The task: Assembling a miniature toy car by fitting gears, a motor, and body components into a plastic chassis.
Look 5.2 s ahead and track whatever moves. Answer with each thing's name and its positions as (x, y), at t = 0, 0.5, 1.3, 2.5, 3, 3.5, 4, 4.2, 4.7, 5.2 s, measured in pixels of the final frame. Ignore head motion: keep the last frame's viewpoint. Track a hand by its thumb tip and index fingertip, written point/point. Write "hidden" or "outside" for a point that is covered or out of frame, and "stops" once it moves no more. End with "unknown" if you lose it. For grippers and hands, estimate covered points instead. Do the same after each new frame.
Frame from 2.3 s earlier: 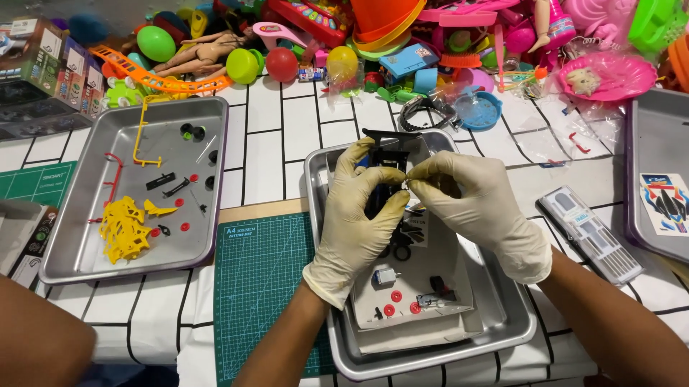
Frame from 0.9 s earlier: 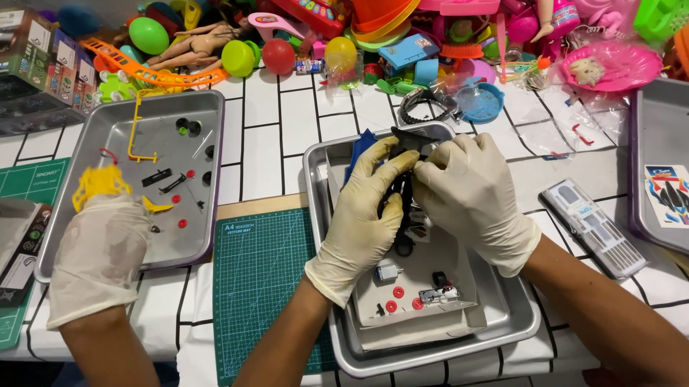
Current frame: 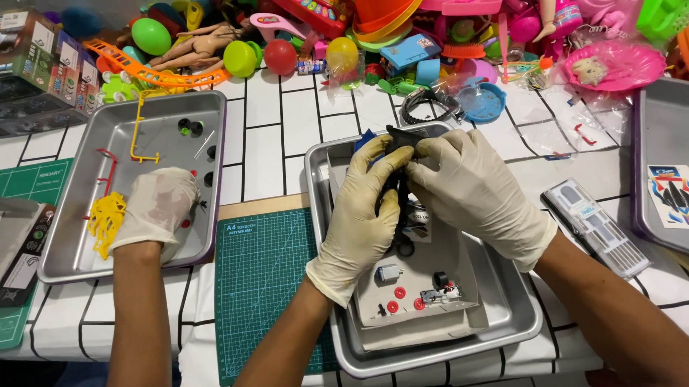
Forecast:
left hand: (390, 193)/(411, 147) (389, 193)/(405, 141) (386, 187)/(394, 133) (386, 187)/(390, 126) (392, 187)/(392, 121) (397, 190)/(380, 121) (397, 187)/(386, 139) (400, 188)/(388, 142) (403, 187)/(391, 141) (390, 177)/(377, 130)
right hand: (416, 172)/(413, 164) (406, 174)/(404, 153) (406, 176)/(396, 155) (406, 174)/(399, 151) (405, 180)/(404, 157) (414, 170)/(410, 154) (415, 171)/(413, 161) (418, 173)/(414, 161) (421, 171)/(405, 159) (421, 158)/(421, 146)

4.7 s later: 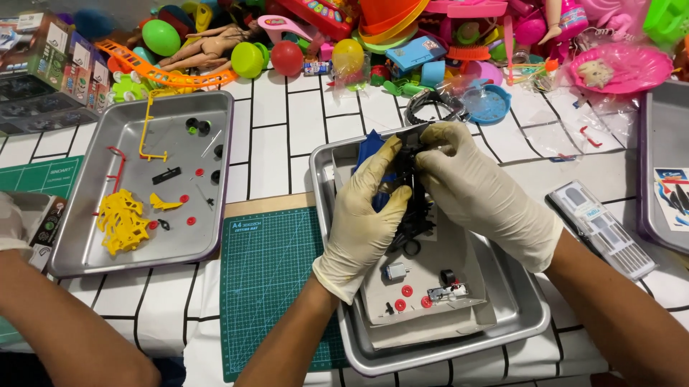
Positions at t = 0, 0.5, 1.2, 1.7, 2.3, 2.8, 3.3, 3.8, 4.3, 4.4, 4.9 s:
black plastic car chassis: (410, 181) (406, 176) (398, 184) (397, 185) (396, 182) (395, 180) (399, 179) (402, 183) (399, 181) stops
left hand: (408, 187)/(396, 141) (396, 176)/(382, 130) (405, 184)/(389, 140) (406, 185)/(388, 139) (397, 186)/(384, 135) (401, 184)/(378, 133) (402, 185)/(382, 131) (400, 185)/(386, 134) (400, 181)/(385, 128) (401, 180)/(383, 128) (400, 180)/(389, 133)
right hand: (426, 171)/(410, 160) (426, 158)/(426, 146) (424, 168)/(413, 167) (424, 171)/(410, 166) (415, 178)/(406, 171) (411, 181)/(406, 165) (418, 186)/(414, 160) (413, 187)/(411, 164) (412, 186)/(411, 161) (414, 185)/(408, 162) (416, 178)/(409, 162)

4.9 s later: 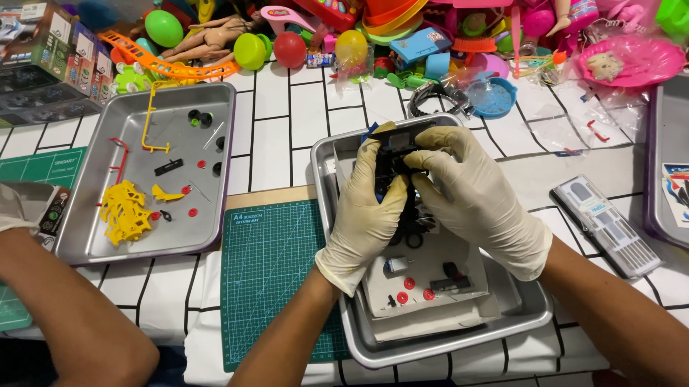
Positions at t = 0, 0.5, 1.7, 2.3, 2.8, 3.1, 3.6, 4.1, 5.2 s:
left hand: (401, 173)/(391, 124) (409, 181)/(393, 128) (406, 173)/(384, 120) (399, 189)/(390, 124) (406, 176)/(387, 124) (403, 175)/(385, 125) (400, 181)/(391, 125) (403, 183)/(393, 128) (395, 175)/(377, 121)
right hand: (418, 171)/(410, 154) (422, 173)/(411, 161) (398, 204)/(405, 163) (402, 213)/(408, 162) (400, 204)/(408, 162) (402, 206)/(408, 159) (410, 196)/(403, 163) (408, 203)/(406, 166) (407, 188)/(414, 142)

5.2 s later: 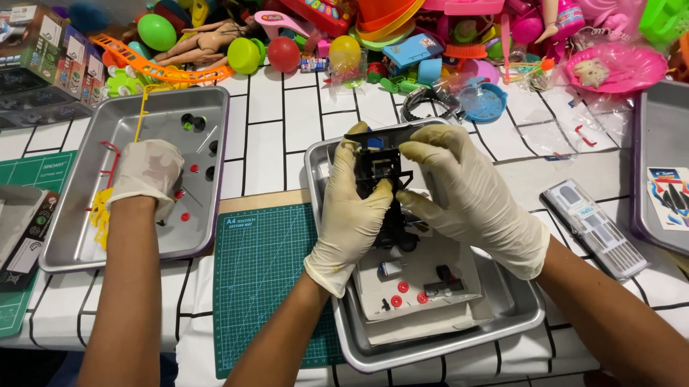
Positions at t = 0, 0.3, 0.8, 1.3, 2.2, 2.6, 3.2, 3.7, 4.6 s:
black plastic car chassis: (381, 187) (372, 181) (360, 173) (357, 168) (360, 167) (324, 147) (318, 144) (317, 139) (346, 146)
blue car body shell: hidden hidden (372, 179) (372, 179) (372, 179) (372, 179) (367, 177) (399, 125) (404, 169)
left hand: (388, 179)/(370, 126) (374, 174)/(347, 120) (359, 175)/(348, 131) (350, 169)/(337, 122) (351, 162)/(339, 126) (317, 147)/(292, 122) (314, 146)/(284, 121) (313, 148)/(283, 119) (342, 160)/(315, 128)
right hand: (399, 192)/(406, 146) (438, 155)/(449, 135) (394, 148)/(396, 143) (389, 238)/(394, 232) (430, 220)/(402, 185) (408, 207)/(381, 205) (415, 196)/(389, 192) (453, 149)/(426, 134) (437, 300)/(451, 279)

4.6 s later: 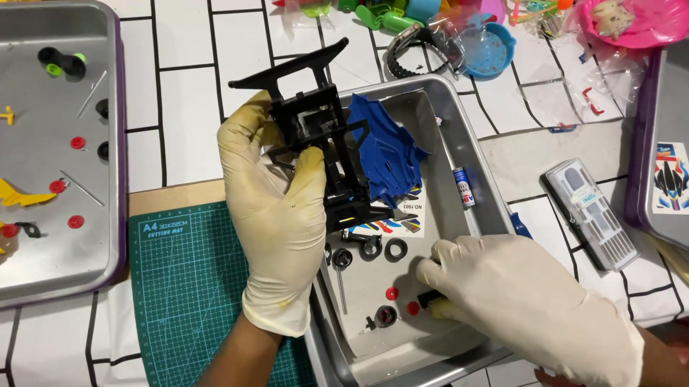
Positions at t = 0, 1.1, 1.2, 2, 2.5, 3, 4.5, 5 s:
black plastic car chassis: (321, 140) (360, 174) (380, 184) (364, 191) (379, 206) (390, 199) stops
small silver motor: hidden hidden hidden hidden hidden hidden (460, 218) (452, 204)
flat black plastic cover: (433, 298) (424, 247) (423, 247) (441, 270) stops
left hand: (313, 154)/(267, 104) (344, 164)/(318, 122) (359, 171)/(335, 125) (346, 172)/(332, 147) (374, 194)/(370, 145) (441, 219)/(445, 206) (419, 230)/(424, 219) (447, 247)/(440, 243)
right hand: (426, 309)/(443, 288) (421, 325)/(463, 277) (462, 270)/(469, 285) (427, 184)/(431, 170) (424, 181)/(430, 166) (417, 196)/(422, 190) (425, 230)/(420, 205) (453, 203)/(426, 183)

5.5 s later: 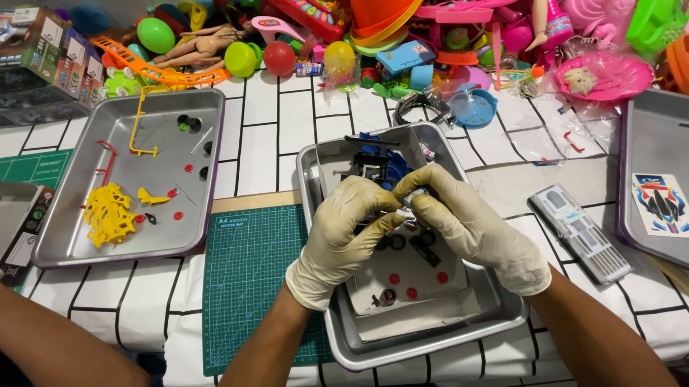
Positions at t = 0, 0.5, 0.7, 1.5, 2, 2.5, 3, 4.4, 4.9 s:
small silver motor: (417, 197) (418, 198) (419, 200) (420, 205) (417, 207) (417, 209) (414, 207) (408, 219) (408, 215)
tiny white gear: hidden hidden hidden hidden (403, 216) (401, 219) hidden (392, 226) (392, 222)
left hand: (406, 207)/(401, 209) (410, 213)/(404, 212) (408, 212)/(405, 212) (412, 219)/(411, 217) (408, 222)/(408, 221) (406, 221)/(404, 224) (405, 220)/(401, 221) (396, 223)/(394, 232) (400, 225)/(398, 233)
right hand: (412, 196)/(398, 191) (413, 198)/(399, 195) (413, 197)/(399, 194) (411, 211)/(400, 201) (406, 211)/(397, 202) (406, 208)/(397, 200) (402, 208)/(392, 196) (406, 223)/(389, 211) (404, 216)/(391, 206)

